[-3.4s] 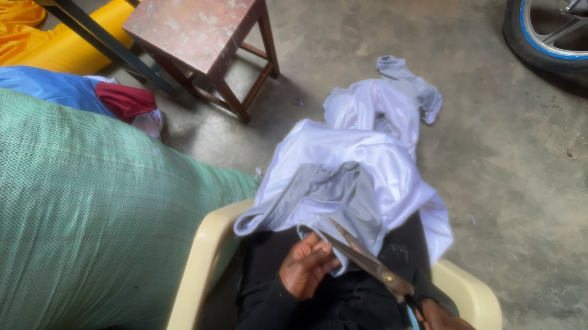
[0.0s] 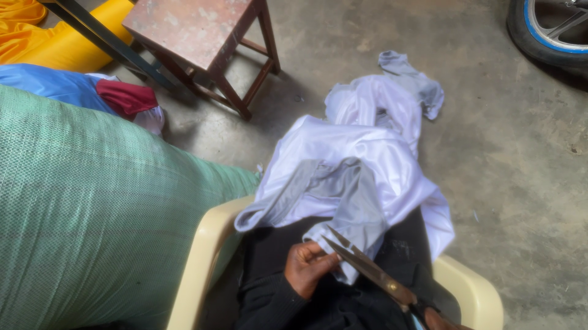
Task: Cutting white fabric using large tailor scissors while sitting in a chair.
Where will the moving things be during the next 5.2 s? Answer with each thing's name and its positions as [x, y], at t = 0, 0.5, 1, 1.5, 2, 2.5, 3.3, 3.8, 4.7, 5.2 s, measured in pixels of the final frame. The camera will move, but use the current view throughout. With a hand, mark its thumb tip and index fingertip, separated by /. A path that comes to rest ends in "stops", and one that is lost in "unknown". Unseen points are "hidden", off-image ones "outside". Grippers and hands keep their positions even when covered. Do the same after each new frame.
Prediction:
large tailor scissors with blue-wrapped handle: hidden hidden [422, 234] [427, 176] [425, 181] [460, 158] [468, 155] [401, 179] [456, 133] [373, 191]
white shirt with grey sleeves: [345, 182] [345, 180] [345, 177] [348, 173] [330, 181] [335, 152] [328, 164] [414, 113] [372, 206] [358, 197]
left hand: [342, 256]/[344, 252] [343, 260]/[345, 253] [309, 219]/[303, 198] [295, 194]/[296, 194] [176, 222]/[172, 204] [375, 238]/[371, 161] [348, 174]/[354, 170] [419, 91]/[421, 66] [212, 243]/[225, 179] [373, 217]/[388, 189]

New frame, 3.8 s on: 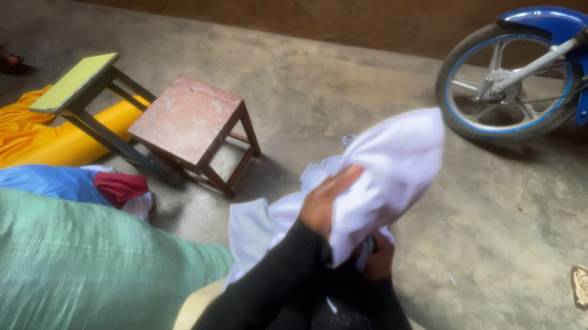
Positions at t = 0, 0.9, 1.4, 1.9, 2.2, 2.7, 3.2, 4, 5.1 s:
large tailor scissors with blue-wrapped handle: [366, 249] [384, 216] [333, 265] [424, 243] [431, 253] [408, 241] [387, 229] [396, 229] outside
white shirt with grey sleeves: [354, 202] [328, 280] [330, 269] [334, 274] [337, 278] [334, 289] [322, 286] [329, 291] [330, 292]
left hand: [354, 187]/[354, 169] [197, 323]/[210, 264] [345, 287]/[355, 259] unknown
right hand: [357, 239]/[370, 247] [371, 298]/[367, 313] [333, 323]/[325, 310] [405, 282]/[402, 286] [405, 294]/[408, 293] [389, 288]/[390, 285] [369, 267]/[373, 267] [376, 273]/[377, 269] outside

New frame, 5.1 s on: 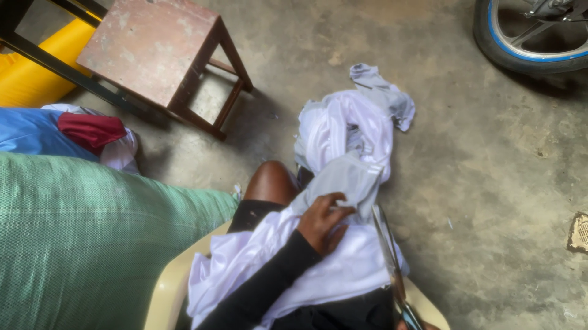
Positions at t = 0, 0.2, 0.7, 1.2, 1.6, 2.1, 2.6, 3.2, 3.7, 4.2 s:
large tailor scissors with blue-wrapped handle: [398, 280] [398, 265] [365, 204] [368, 205] [368, 204] [365, 238] [362, 266] [357, 254] [403, 232] [363, 191]
left hand: [349, 221]/[353, 209] [357, 213]/[354, 210] [322, 205]/[321, 203] [340, 220]/[338, 213] [340, 210]/[337, 210] [325, 201]/[324, 203] [327, 207]/[327, 209] [326, 209]/[328, 214] [360, 229]/[362, 209] [315, 203]/[315, 199]
right hand: [415, 324]/[398, 329] [417, 323]/[396, 325] [375, 256]/[357, 253] stops

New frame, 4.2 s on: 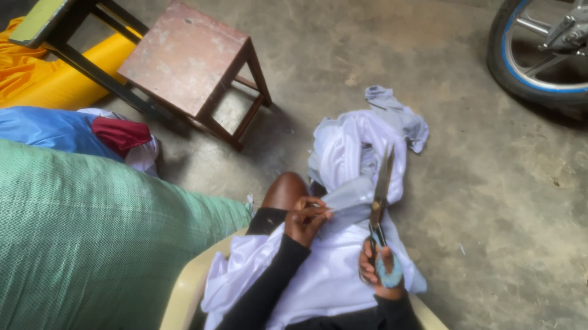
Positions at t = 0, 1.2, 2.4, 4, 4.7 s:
large tailor scissors with blue-wrapped handle: [377, 207] [386, 193] [395, 192] [364, 285] [385, 260]
left hand: [330, 214]/[330, 211] [336, 231]/[332, 239] [344, 241]/[334, 233] [327, 233]/[327, 234] [286, 208]/[281, 179]
right hand: [385, 249]/[370, 255] [368, 229]/[366, 234] [374, 223]/[373, 230] [381, 326]/outside [407, 322]/[399, 321]

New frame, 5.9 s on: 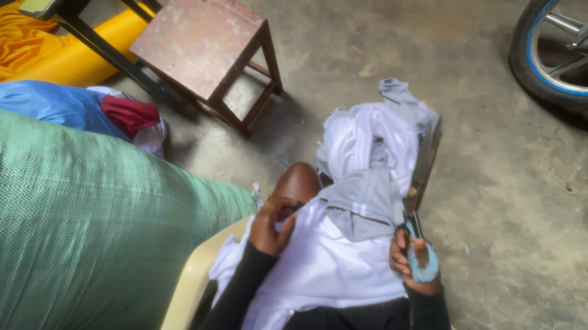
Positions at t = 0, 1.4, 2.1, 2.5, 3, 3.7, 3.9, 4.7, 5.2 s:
large tailor scissors with blue-wrapped handle: [413, 192] [342, 206] [328, 255] [323, 253] [308, 234] [398, 202] [397, 208] [394, 190] [435, 194]
white shirt with grey sleeves: [322, 258] [314, 245] [311, 248] [312, 248] [317, 248] [322, 250] [324, 252] [321, 260] [327, 255]
left hand: [293, 216]/[294, 204] [282, 189]/[284, 192] [283, 184]/[283, 186] [280, 184]/[281, 187] [284, 188]/[285, 192] [326, 210]/[318, 168] [334, 192]/[332, 193] [316, 222]/[321, 193] [360, 221]/[360, 215]
right hand: [419, 243]/[403, 247] [358, 253]/[353, 260] [365, 298]/[351, 309] [360, 296]/[343, 306] [339, 272]/[322, 286] [415, 264]/[396, 265] [414, 270]/[395, 271] [401, 231]/[385, 239] [448, 252]/[416, 252]

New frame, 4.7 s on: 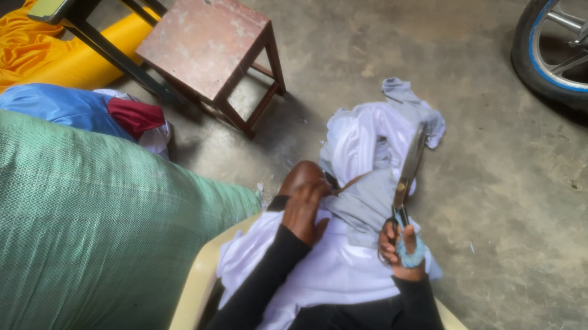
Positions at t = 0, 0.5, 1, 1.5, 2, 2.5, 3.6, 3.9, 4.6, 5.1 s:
large tailor scissors with blue-wrapped handle: [401, 188] [444, 190] [399, 188] [396, 192] [427, 189] [414, 196] [410, 202] [403, 270] [479, 234] [386, 199]
left hand: [325, 220]/[330, 190] [369, 218]/[369, 213] [350, 218]/[349, 229] [356, 223]/[353, 206] [378, 250]/[361, 221] [359, 223]/[356, 218] [356, 230]/[356, 231] [344, 226]/[345, 226] [351, 202]/[350, 201] [266, 173]/[258, 167]
right hand: [409, 228]/[393, 237] [458, 248]/[426, 249] [404, 234]/[388, 240] [382, 233]/[383, 243] [388, 240]/[392, 244] [374, 233]/[387, 238] [375, 254]/[391, 261] [419, 306]/[408, 314] [491, 316]/[453, 292] [394, 247]/[381, 248]

